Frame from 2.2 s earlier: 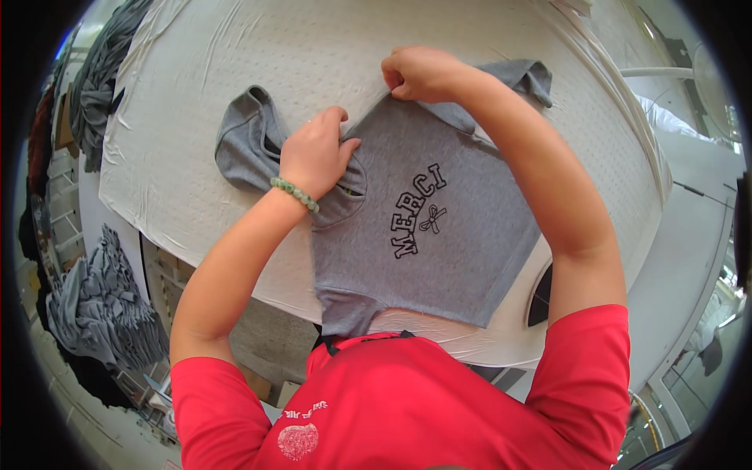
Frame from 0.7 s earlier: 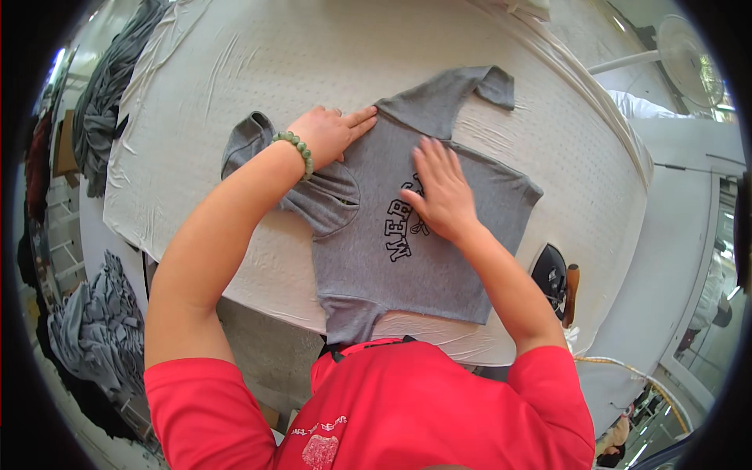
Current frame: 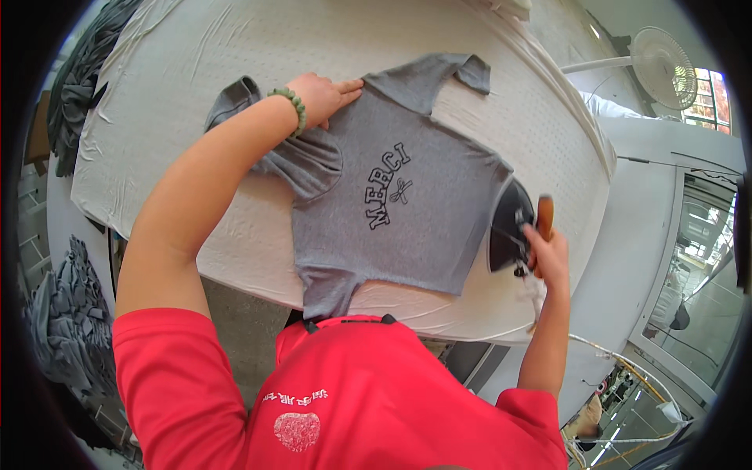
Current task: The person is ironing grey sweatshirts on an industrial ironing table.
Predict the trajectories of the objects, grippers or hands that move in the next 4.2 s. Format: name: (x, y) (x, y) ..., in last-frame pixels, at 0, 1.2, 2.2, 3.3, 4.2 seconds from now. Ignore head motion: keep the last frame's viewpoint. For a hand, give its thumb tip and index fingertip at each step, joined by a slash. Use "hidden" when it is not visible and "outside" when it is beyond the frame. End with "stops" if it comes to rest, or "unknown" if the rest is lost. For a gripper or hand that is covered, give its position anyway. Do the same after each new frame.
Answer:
grey MERCI hooded sweatshirt: (388, 192) (388, 192) (400, 173) (394, 195) (394, 195)
black steam iron with wooden handle: (517, 228) (400, 178) (296, 269) (498, 307) (479, 259)
left hand: (318, 126)/(356, 96) (299, 283)/(289, 272) (329, 319)/(329, 320) (445, 277)/(456, 252) (482, 183)/(500, 167)
right hand: (526, 230)/(531, 244) (420, 162)/(435, 157) (307, 264)/(311, 244) (498, 291)/(511, 271) (466, 289)/(479, 259)

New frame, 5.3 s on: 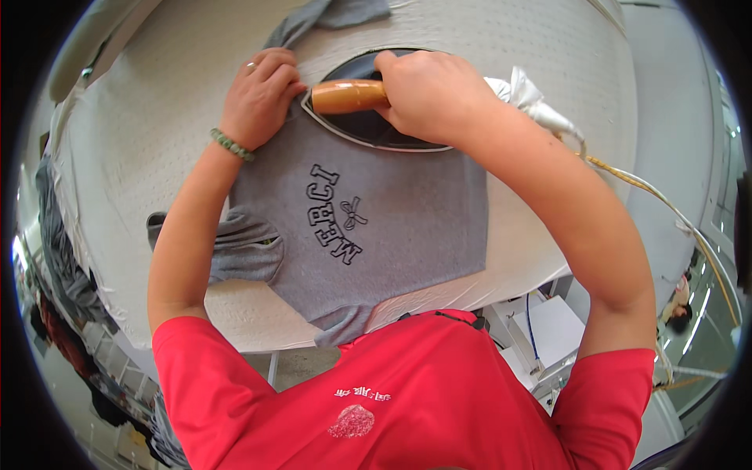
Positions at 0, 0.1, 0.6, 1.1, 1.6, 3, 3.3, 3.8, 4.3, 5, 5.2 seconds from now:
grey MERCI hooded sweatshirt: (347, 211) (336, 206) (333, 205) (333, 205) (333, 205) (333, 205) (332, 207) (329, 207) (327, 203) (323, 202) (318, 199)
black steam iron with wooden handle: (378, 100) (398, 97) (523, 175) (501, 255) (377, 261) (272, 145) (248, 159) (264, 141) (336, 172) (261, 108) (255, 111)
left hand: (302, 83)/(294, 79) (293, 84)/(284, 79) (312, 86)/(319, 74) (430, 148)/(440, 104) (336, 108)/(313, 101) (244, 91)/(231, 100) (238, 91)/(223, 102) (239, 93)/(222, 98) (314, 92)/(304, 83) (299, 79)/(278, 75) (294, 66)/(273, 62)
right hand: (384, 101)/(392, 72) (412, 93)/(430, 73) (489, 125)/(500, 128) (504, 247)/(522, 225) (411, 266)/(394, 226) (360, 134)/(370, 103) (350, 134)/(361, 107) (317, 137)/(330, 116) (395, 184)/(389, 145) (361, 119)/(353, 89) (354, 120)/(351, 90)

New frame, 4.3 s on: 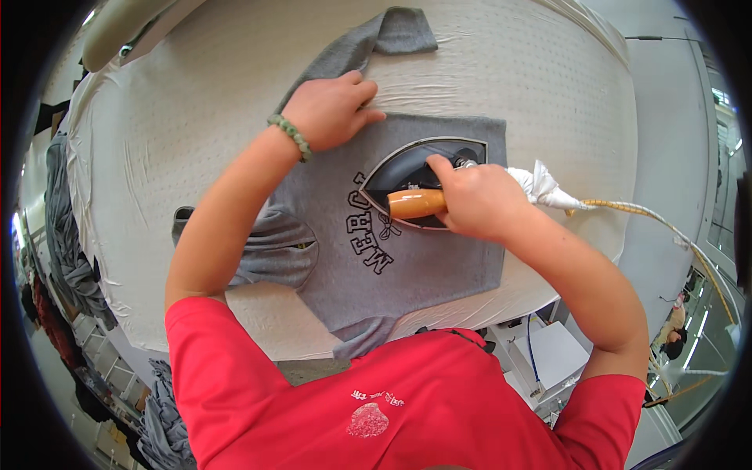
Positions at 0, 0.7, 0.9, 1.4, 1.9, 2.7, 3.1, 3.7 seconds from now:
grey MERCI hooded sweatshirt: (374, 219) (374, 216) (372, 213) (369, 228) (375, 221) (377, 229) (377, 229) (383, 245)
black steam iron with wooden handle: (425, 184) (379, 111) (373, 113) (347, 153) (390, 148) (547, 267) (578, 328) (578, 328)
left hand: (375, 109)/(365, 99) (359, 94)/(339, 87) (361, 80)/(340, 72) (290, 103)/(274, 110) (280, 111)/(267, 115) (311, 302)/(313, 295) (399, 311)/(401, 299) (349, 298)/(352, 290)
right hand: (444, 206)/(441, 169) (420, 142)/(415, 113) (414, 142)/(412, 113) (369, 167)/(383, 147) (393, 158)/(403, 141) (542, 216)/(550, 204) (515, 174)/(521, 146) (358, 169)/(358, 160)

